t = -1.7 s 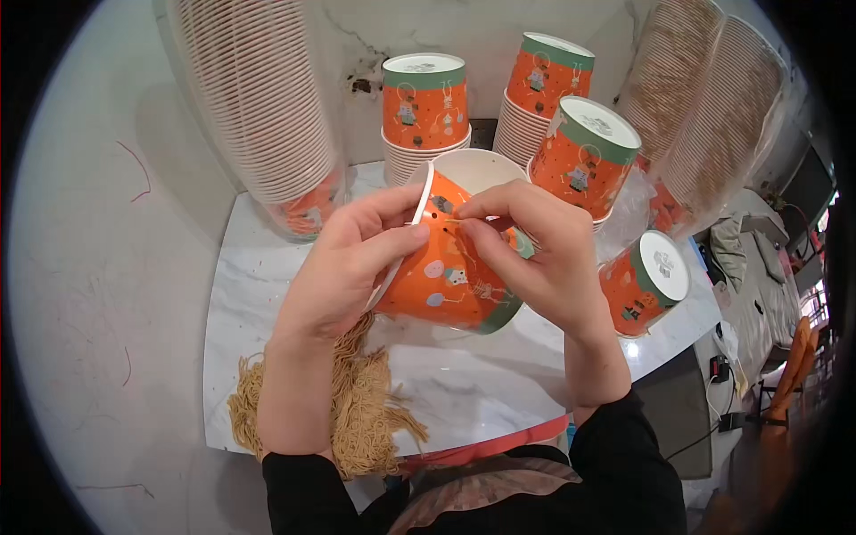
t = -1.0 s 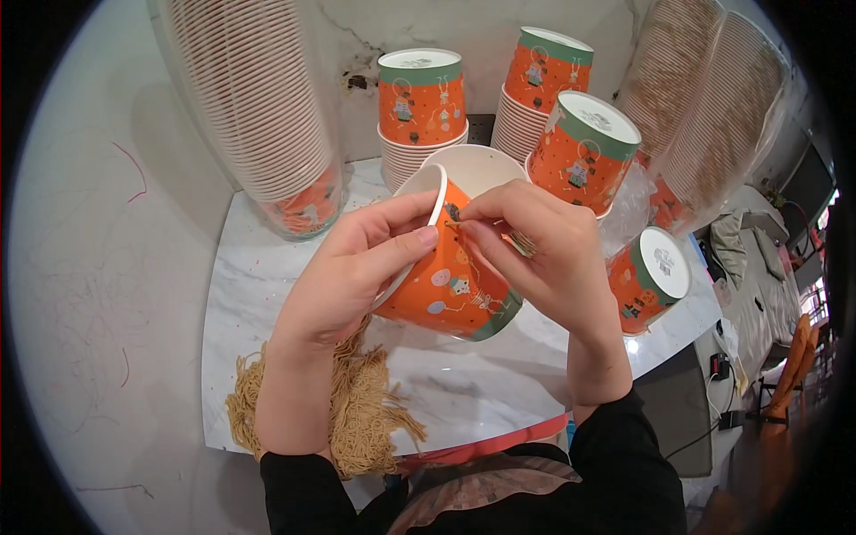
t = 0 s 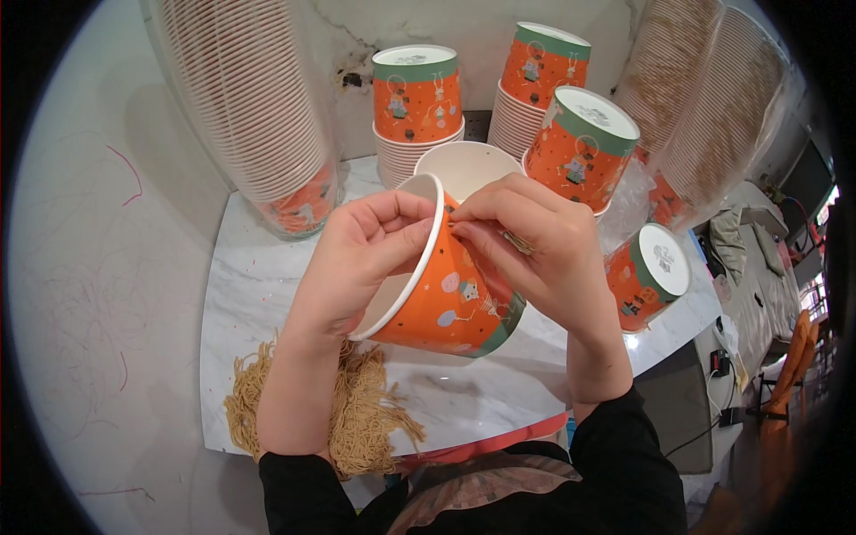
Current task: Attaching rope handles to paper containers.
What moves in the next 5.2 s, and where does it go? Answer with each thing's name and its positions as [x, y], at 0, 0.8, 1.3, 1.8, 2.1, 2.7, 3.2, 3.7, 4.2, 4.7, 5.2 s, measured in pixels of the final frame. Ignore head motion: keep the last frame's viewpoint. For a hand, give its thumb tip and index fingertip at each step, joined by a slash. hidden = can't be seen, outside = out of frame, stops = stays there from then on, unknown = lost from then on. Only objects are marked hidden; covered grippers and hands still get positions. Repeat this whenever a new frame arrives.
orange paper bucket: [439, 278] [448, 307] [447, 343] [446, 322] [469, 345] [495, 382] [476, 352] stops
tan rope piece: [451, 223] [489, 249] [469, 254] [451, 273] [436, 279] [432, 276] [417, 276] [421, 274] [421, 267] [434, 275] [431, 275]
left hand: [428, 225]/[438, 215] [442, 258]/[445, 256] [442, 244]/[445, 236] [443, 276]/[443, 262] [447, 291]/[448, 268] [424, 260]/[419, 274] [399, 278]/[391, 268] [405, 267]/[398, 254] [419, 266]/[408, 259] [423, 275]/[425, 271] [418, 253]/[422, 261]
right hand: [468, 230]/[475, 219] [510, 238]/[497, 235] [456, 293]/[448, 235] [459, 286]/[447, 277] [469, 286]/[459, 279] [456, 319]/[445, 319] [442, 276]/[435, 274] [441, 262]/[440, 235] [444, 274]/[437, 244] [443, 262]/[441, 240] [449, 273]/[444, 263]

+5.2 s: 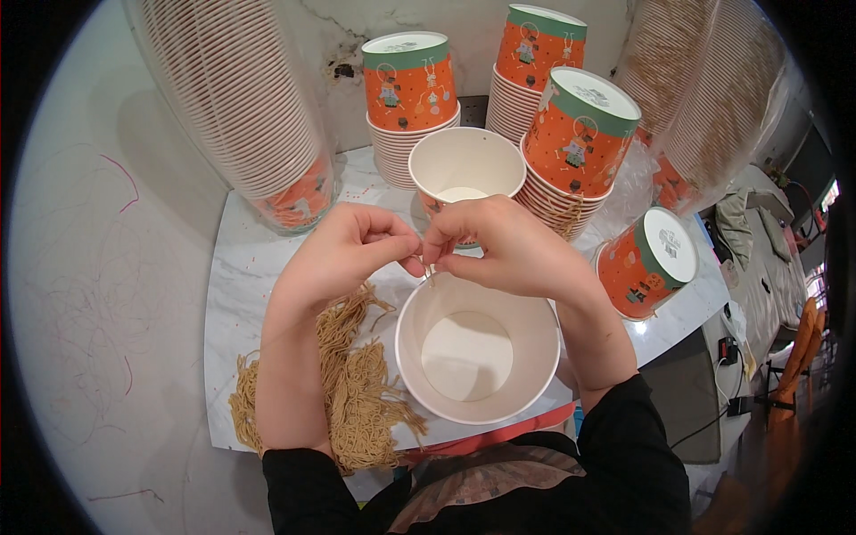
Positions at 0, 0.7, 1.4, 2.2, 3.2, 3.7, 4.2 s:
orange paper bucket: [476, 344] [476, 344] [474, 328] [473, 324] [468, 302] stops
tan rope piece: [427, 266] [426, 263] [439, 243] [433, 234] [442, 213] stops
left hand: [412, 244]/[418, 252] [416, 247]/[415, 248] [429, 229]/[428, 222] [420, 224]/[418, 218] [432, 206]/[427, 195] [433, 207]/[422, 203] [433, 199]/[425, 195]
right hand: [445, 264]/[440, 253] [439, 251]/[441, 244] [453, 227]/[454, 223] [438, 234]/[446, 227] [459, 207]/[456, 199] [448, 208]/[456, 204] [446, 208]/[447, 204]

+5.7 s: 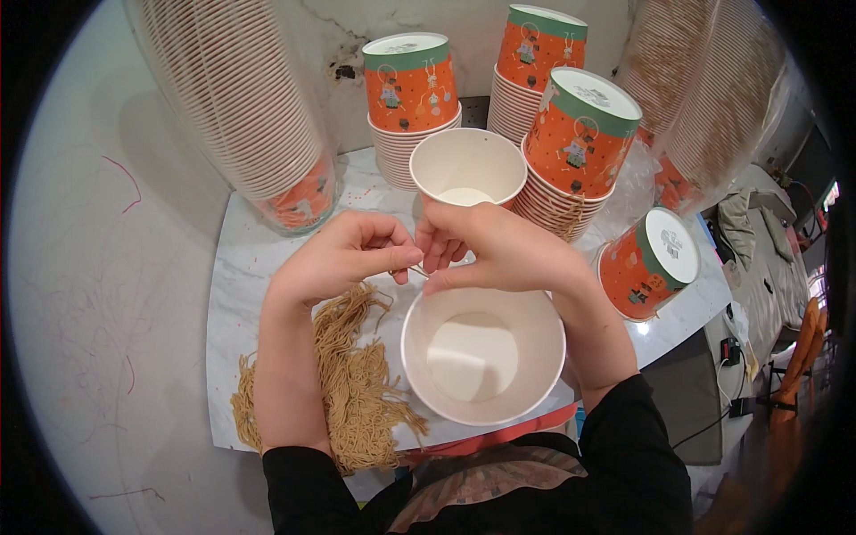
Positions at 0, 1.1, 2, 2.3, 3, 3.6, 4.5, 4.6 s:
orange paper bucket: [481, 348] [486, 340] [468, 334] [450, 320] stops
tan rope piece: [419, 272] [428, 255] [420, 258] [418, 257] [417, 256] [418, 251] [435, 206] [436, 206]
left hand: [415, 258]/[409, 268] [406, 233]/[408, 233] [409, 244]/[406, 240] [411, 246]/[406, 247] [412, 235]/[422, 215] [415, 232]/[411, 221] [422, 207]/[416, 199] [423, 207]/[417, 199]
right hand: [436, 282]/[431, 256] [441, 244]/[436, 231] [434, 230]/[427, 225] [433, 233]/[431, 224] [428, 248]/[433, 235] [432, 240]/[436, 227] [440, 196]/[441, 201] [440, 195]/[441, 200]

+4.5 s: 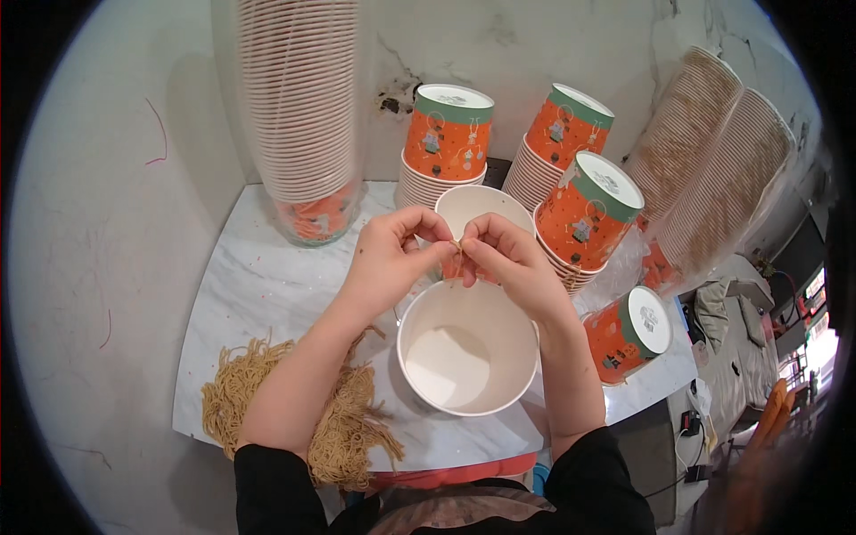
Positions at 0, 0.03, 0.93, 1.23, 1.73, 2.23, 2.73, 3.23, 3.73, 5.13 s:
tan rope piece: [457, 251] [459, 251] [448, 251] [446, 254] [447, 257] [440, 259] [436, 258] [440, 254] [446, 245] [440, 251]
left hand: [445, 250]/[441, 242] [446, 250]/[442, 242] [445, 246]/[435, 239] [440, 250]/[431, 243] [439, 258]/[434, 256] [421, 252]/[421, 253] [422, 245]/[422, 241] [433, 237]/[431, 230] [429, 234]/[426, 228] [430, 243]/[421, 242]
right hand: [465, 243]/[464, 248] [466, 243]/[464, 248] [455, 251]/[452, 248] [453, 253]/[449, 253] [451, 256]/[447, 251] [454, 259]/[452, 260] [456, 273]/[453, 264] [458, 272]/[456, 263] [464, 257]/[458, 250] [455, 264]/[463, 255]

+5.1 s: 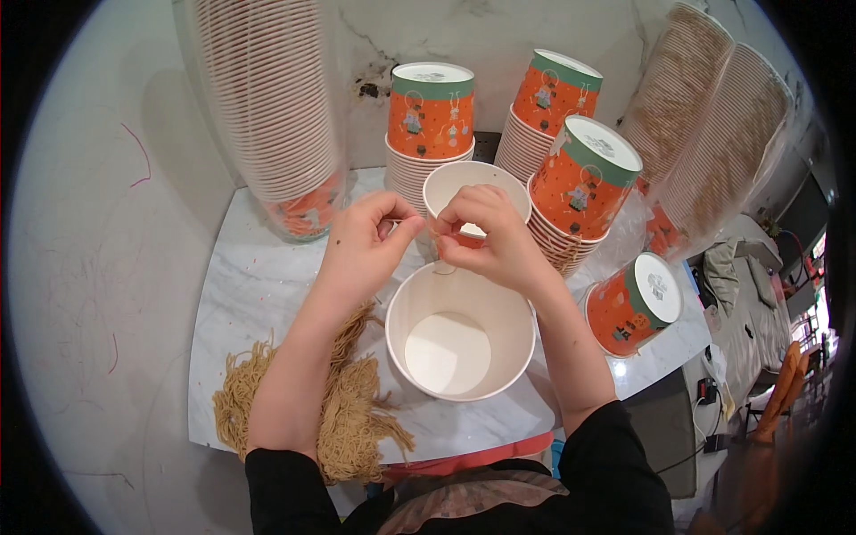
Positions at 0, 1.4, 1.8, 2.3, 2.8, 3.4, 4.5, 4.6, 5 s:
orange paper bucket: [459, 332] [459, 332] [457, 337] [471, 411] [428, 424] [438, 423] [430, 422] [432, 415] [442, 379]
tan rope piece: [431, 233] [420, 236] [405, 231] [460, 256] [401, 305] [351, 303] [354, 280] [353, 274] [365, 258]
left hand: [419, 226]/[410, 225] [411, 214]/[401, 213] [367, 186]/[358, 188] [404, 198]/[396, 201] [326, 215]/[320, 206] [284, 206]/[284, 200] [304, 186]/[300, 188] [311, 185]/[305, 189] [341, 178]/[335, 180]
right hand: [448, 245]/[455, 234] [429, 233]/[433, 221] [433, 246]/[438, 246] [490, 302]/[492, 300] [472, 391]/[471, 385] [423, 395]/[423, 384] [418, 391]/[415, 373] [411, 414]/[395, 386] [422, 406]/[455, 383]

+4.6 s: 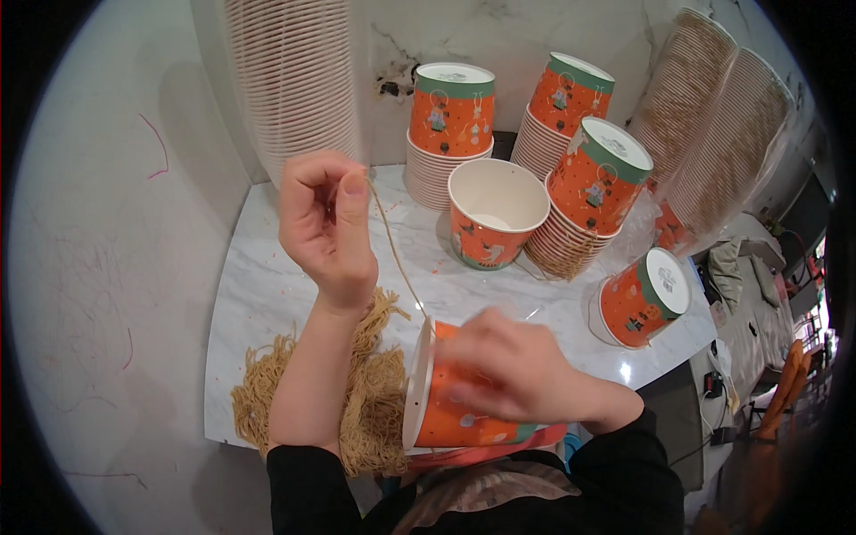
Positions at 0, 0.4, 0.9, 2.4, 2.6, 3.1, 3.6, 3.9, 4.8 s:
orange paper bucket: [475, 395] [473, 365] [444, 302] [463, 287] [463, 287] [463, 287] [463, 287] [463, 287] [436, 283]
tan rope piece: [397, 259] [403, 246] [462, 229] [490, 211] [501, 200] [451, 256] [446, 260] [447, 271] [507, 220]
left hand: [356, 173]/[350, 177] [381, 169]/[374, 171] [447, 216]/[449, 206] [464, 250]/[466, 242] [429, 246]/[433, 245] [432, 251]/[432, 254] [423, 253]/[412, 260] [440, 261]/[426, 272] [429, 354]/[447, 320]
right hand: [445, 399]/[432, 370] [455, 391]/[487, 367] [494, 263]/[495, 267] [520, 202]/[517, 194] [535, 187]/[533, 184] [471, 271]/[449, 222] [478, 279]/[477, 249] [465, 282]/[458, 260] [527, 230]/[526, 222]

